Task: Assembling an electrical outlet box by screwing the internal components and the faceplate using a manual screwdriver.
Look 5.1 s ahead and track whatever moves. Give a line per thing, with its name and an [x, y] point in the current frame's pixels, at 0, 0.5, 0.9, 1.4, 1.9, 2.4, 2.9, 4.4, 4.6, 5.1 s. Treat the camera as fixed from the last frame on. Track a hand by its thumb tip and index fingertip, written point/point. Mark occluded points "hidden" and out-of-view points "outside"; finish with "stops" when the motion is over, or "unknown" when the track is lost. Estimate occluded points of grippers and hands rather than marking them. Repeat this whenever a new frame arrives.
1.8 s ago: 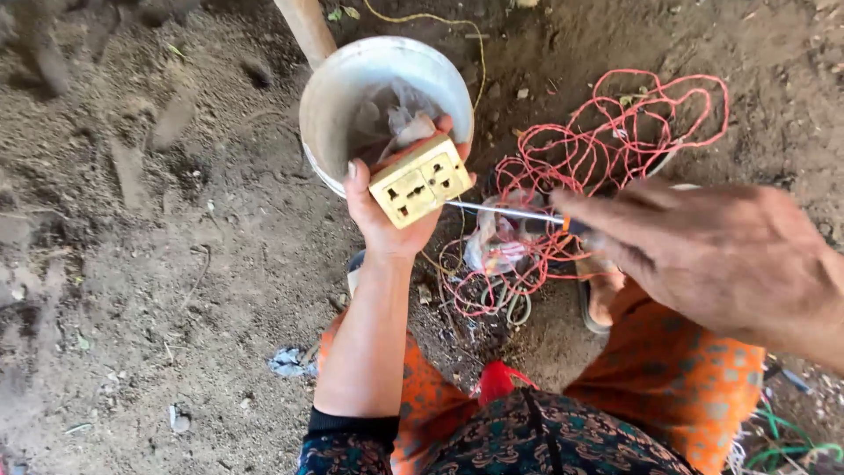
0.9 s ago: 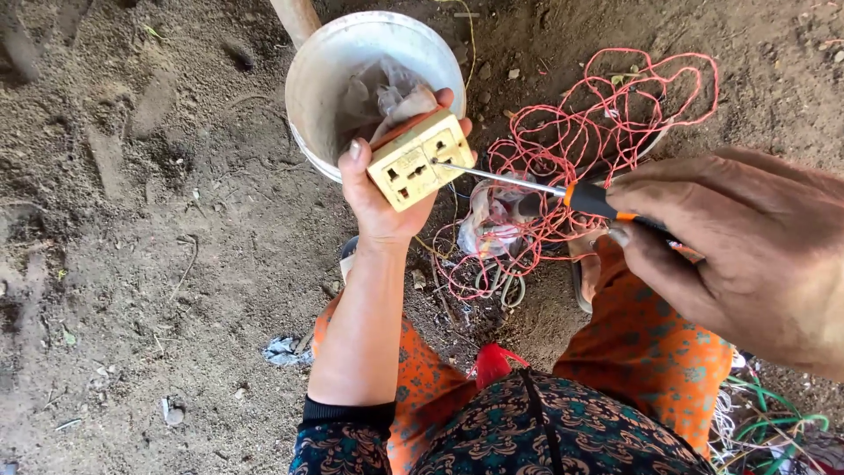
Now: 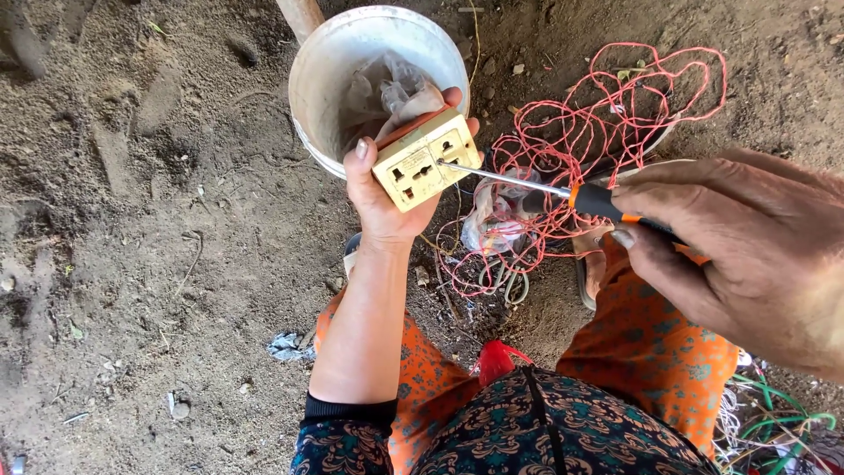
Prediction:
cream-yellow electrical outlet box: [426, 160] [434, 156] [455, 168] [419, 165] [430, 173] [447, 169] [444, 165] [451, 169] [445, 168] [455, 175]
screwdriver with black and orange handle: [570, 195] [574, 185] [559, 195] [589, 204] [579, 211] [589, 200] [589, 193] [592, 193] [582, 187] [586, 132]
left hand: [368, 142]/[439, 107] [399, 151]/[435, 98] [418, 152]/[453, 114] [360, 152]/[425, 107] [373, 154]/[441, 117] [414, 167]/[443, 113] [407, 158]/[443, 108] [416, 161]/[448, 111] [411, 161]/[446, 111] [401, 163]/[457, 122]
right hand: [629, 215]/[620, 194] [635, 216]/[606, 156] [634, 195]/[576, 190] [636, 230]/[616, 198] [616, 247]/[605, 213] [634, 223]/[629, 183] [621, 213]/[613, 167] [648, 214]/[599, 156] [645, 190]/[609, 165] [586, 191]/[601, 149]

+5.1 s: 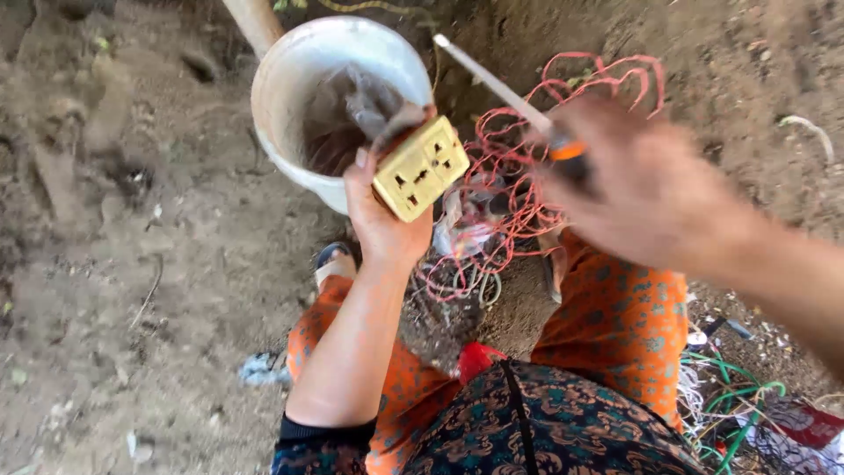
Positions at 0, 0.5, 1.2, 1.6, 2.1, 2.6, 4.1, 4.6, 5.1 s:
cream-yellow electrical outlet box: [421, 168] [449, 184] [451, 185] [453, 187] [444, 182] [457, 188] [460, 187] [450, 187] [457, 189]
screwdriver with black and orange handle: [538, 123] [480, 173] [492, 184] [489, 177] [479, 178] [490, 186] [485, 171] [472, 170] [470, 173]
left hand: [368, 157]/[419, 118] [406, 159]/[448, 129] [406, 146]/[442, 116] [413, 158]/[448, 120] [402, 158]/[430, 130] [394, 148]/[464, 138] [381, 157]/[466, 122] [378, 155]/[460, 133] [392, 165]/[466, 138]
right hand: [543, 178]/[553, 139] [480, 181]/[492, 172] [476, 182]/[493, 178] [479, 178]/[499, 175] [465, 178]/[482, 174] [462, 243]/[454, 144] [472, 221]/[447, 148] [459, 212]/[434, 152] [463, 222]/[437, 159]

